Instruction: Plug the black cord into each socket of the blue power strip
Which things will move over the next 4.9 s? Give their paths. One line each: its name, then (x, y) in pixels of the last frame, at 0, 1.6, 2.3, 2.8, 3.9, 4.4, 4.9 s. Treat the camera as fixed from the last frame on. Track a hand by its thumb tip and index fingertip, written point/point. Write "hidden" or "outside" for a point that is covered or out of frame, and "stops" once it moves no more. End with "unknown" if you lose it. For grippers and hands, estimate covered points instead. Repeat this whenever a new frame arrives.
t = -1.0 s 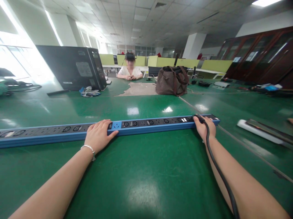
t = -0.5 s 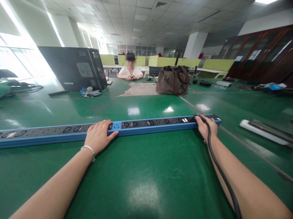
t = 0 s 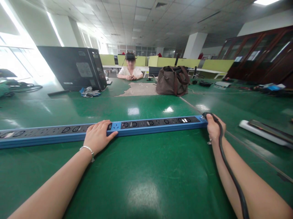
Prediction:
black power plug with cord: (207, 116) (206, 118) (218, 115) (201, 115) (198, 119) stops
right hand: (208, 115)/(206, 115) (204, 118)/(203, 116) (221, 114)/(219, 113) (203, 114)/(202, 112) (197, 119)/(198, 114) stops

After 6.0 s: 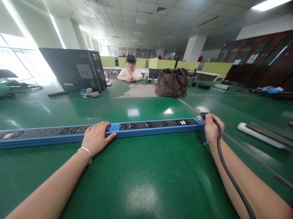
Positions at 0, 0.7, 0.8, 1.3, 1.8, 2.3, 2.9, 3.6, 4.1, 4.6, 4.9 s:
black power plug with cord: (204, 116) (176, 121) stops
right hand: (206, 114)/(205, 114) (177, 119)/(175, 115) (176, 119)/(174, 116) (175, 120)/(173, 116) (173, 122)/(172, 117) stops

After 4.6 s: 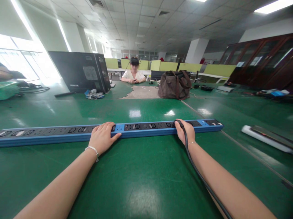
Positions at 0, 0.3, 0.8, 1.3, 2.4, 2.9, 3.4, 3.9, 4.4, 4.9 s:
black power plug with cord: (178, 122) (178, 122) (182, 120) (155, 123) (145, 124) stops
right hand: (176, 122)/(175, 121) (177, 121)/(175, 121) (186, 117)/(181, 118) (156, 121)/(153, 118) (143, 121)/(143, 120) (144, 125)/(144, 122) stops

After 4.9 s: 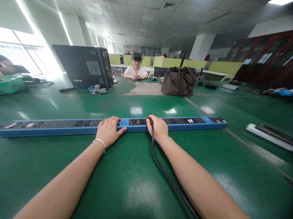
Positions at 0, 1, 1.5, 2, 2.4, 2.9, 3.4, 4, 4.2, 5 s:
black power plug with cord: (151, 120) (150, 121) (151, 121) (150, 121) (151, 121) (151, 121) (151, 121) (151, 121) (151, 120) (141, 123)
left hand: (125, 127)/(120, 120) (125, 127)/(120, 120) (125, 127)/(120, 119) (125, 127)/(120, 120) (125, 127)/(121, 119) (125, 127)/(120, 119) (125, 127)/(120, 119) (125, 127)/(120, 119) (125, 127)/(121, 119) (132, 133)/(129, 119)
right hand: (148, 120)/(148, 118) (148, 120)/(147, 118) (148, 120)/(147, 119) (148, 121)/(148, 118) (148, 121)/(147, 118) (148, 119)/(148, 118) (148, 119)/(148, 117) (148, 119)/(148, 117) (148, 119)/(148, 117) (137, 124)/(136, 119)

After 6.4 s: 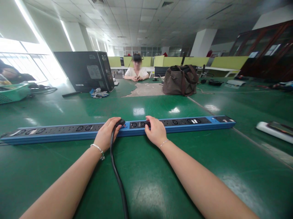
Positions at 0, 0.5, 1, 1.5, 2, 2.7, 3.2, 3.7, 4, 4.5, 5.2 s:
black power plug with cord: (120, 122) (124, 124) (125, 126) (125, 126) (125, 126) (124, 126) (124, 126) (123, 126) (108, 117) (94, 122) (95, 127)
left hand: (120, 126)/(121, 119) (126, 127)/(126, 121) (126, 129)/(127, 123) (126, 129)/(127, 123) (126, 129)/(127, 122) (124, 127)/(126, 122) (126, 127)/(125, 122) (125, 126)/(124, 121) (110, 118)/(106, 113) (98, 124)/(95, 120) (100, 129)/(97, 124)
right hand: (147, 125)/(145, 118) (147, 125)/(144, 119) (147, 126)/(144, 121) (147, 126)/(144, 122) stops

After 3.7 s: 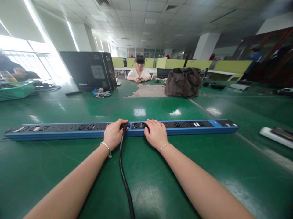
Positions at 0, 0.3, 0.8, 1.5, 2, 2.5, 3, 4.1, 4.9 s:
black power plug with cord: (125, 127) (110, 117) (97, 121) (97, 126) stops
left hand: (127, 126)/(126, 122) (112, 118)/(108, 113) (100, 124)/(97, 120) (102, 128)/(99, 123) (102, 130)/(99, 122) (100, 127)/(99, 121) (101, 129)/(98, 122) (100, 127)/(99, 122) (99, 126)/(96, 122)

